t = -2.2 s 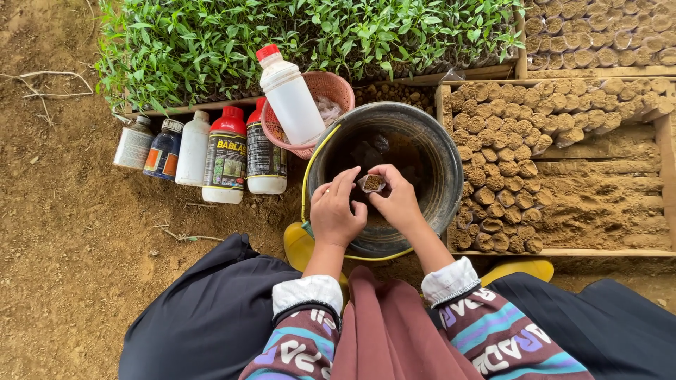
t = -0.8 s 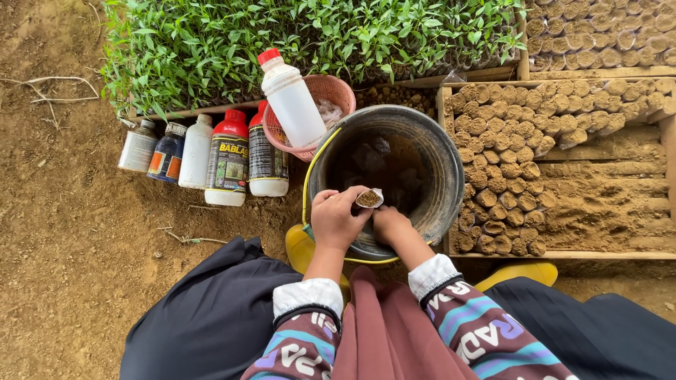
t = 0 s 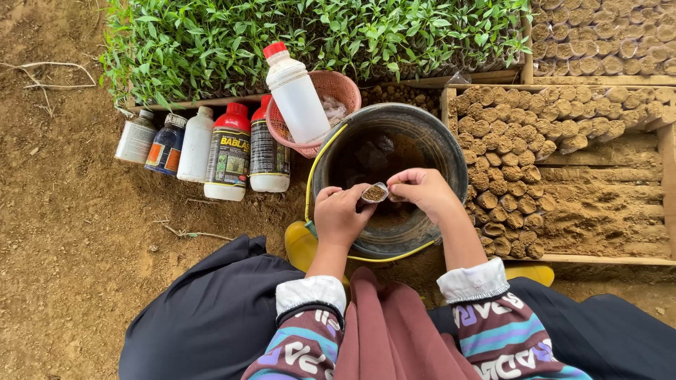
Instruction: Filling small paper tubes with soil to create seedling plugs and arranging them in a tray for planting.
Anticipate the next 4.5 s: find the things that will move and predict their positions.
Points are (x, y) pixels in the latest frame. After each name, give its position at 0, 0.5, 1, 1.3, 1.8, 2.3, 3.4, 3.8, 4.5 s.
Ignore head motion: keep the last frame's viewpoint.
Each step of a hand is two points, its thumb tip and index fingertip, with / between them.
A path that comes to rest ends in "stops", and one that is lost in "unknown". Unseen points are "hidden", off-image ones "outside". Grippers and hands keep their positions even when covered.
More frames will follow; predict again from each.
right hand: (393, 190)/(390, 182) (387, 197)/(380, 187) (385, 197)/(373, 192) (384, 198)/(372, 192) (382, 198)/(371, 193) (378, 199)/(368, 195) (382, 195)/(374, 191) stops

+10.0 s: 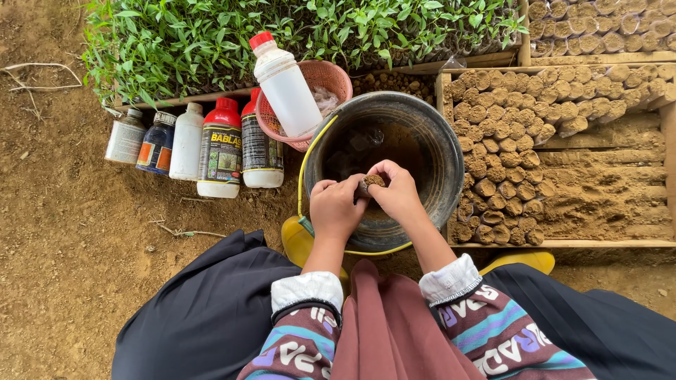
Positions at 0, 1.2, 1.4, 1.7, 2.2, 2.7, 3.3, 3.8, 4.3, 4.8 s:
right hand: (372, 190)/(367, 180) (374, 191)/(365, 182) (372, 191)/(365, 183) (373, 191)/(366, 181) (372, 187)/(371, 169) (365, 208)/(375, 197) (364, 221)/(363, 212) (368, 205)/(369, 201) (370, 189)/(367, 183) (372, 186)/(370, 184)

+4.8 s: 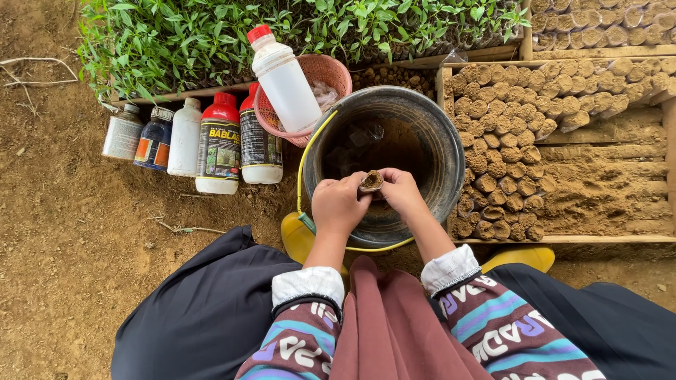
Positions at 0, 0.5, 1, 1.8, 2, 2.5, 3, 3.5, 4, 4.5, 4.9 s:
right hand: (372, 182)/(370, 180) (372, 181)/(372, 181) (375, 177)/(374, 173) (381, 161)/(377, 154) (379, 161)/(375, 153) (376, 162)/(372, 154) (374, 163)/(370, 155) (375, 163)/(370, 154) (376, 162)/(371, 155) (389, 172)/(384, 164) (366, 211)/(371, 198)

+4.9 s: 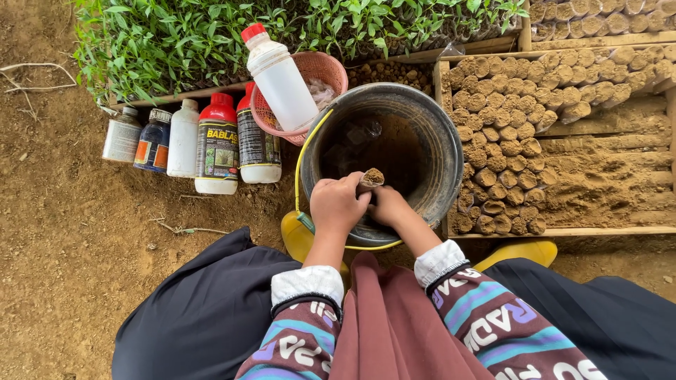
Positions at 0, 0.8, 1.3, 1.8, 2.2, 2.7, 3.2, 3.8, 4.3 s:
right hand: (365, 208)/(370, 195) (366, 209)/(362, 212) (369, 208)/(369, 214) (391, 172)/(384, 162) (391, 157)/(382, 149) (357, 206)/(354, 197) (374, 189)/(370, 186) (368, 148)/(355, 149) (368, 153)/(369, 152)

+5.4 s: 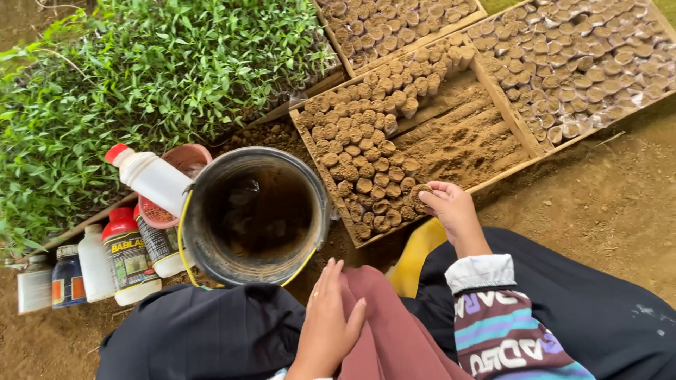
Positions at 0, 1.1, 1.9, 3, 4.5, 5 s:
small empty clear plastic sleeve: (275, 230) (275, 230) (275, 230) (275, 230) hidden (257, 225)
left hand: (362, 305)/(339, 266) (388, 287)/(377, 254) (388, 297)/(398, 279) (356, 291)/(345, 296) (234, 250)/(236, 240) (241, 243)/(235, 229)
right hand: (425, 196)/(427, 185) (417, 190)/(418, 177) (420, 205)/(415, 194) (334, 239)/(336, 228) (283, 235)/(282, 230) (269, 232)/(266, 229)

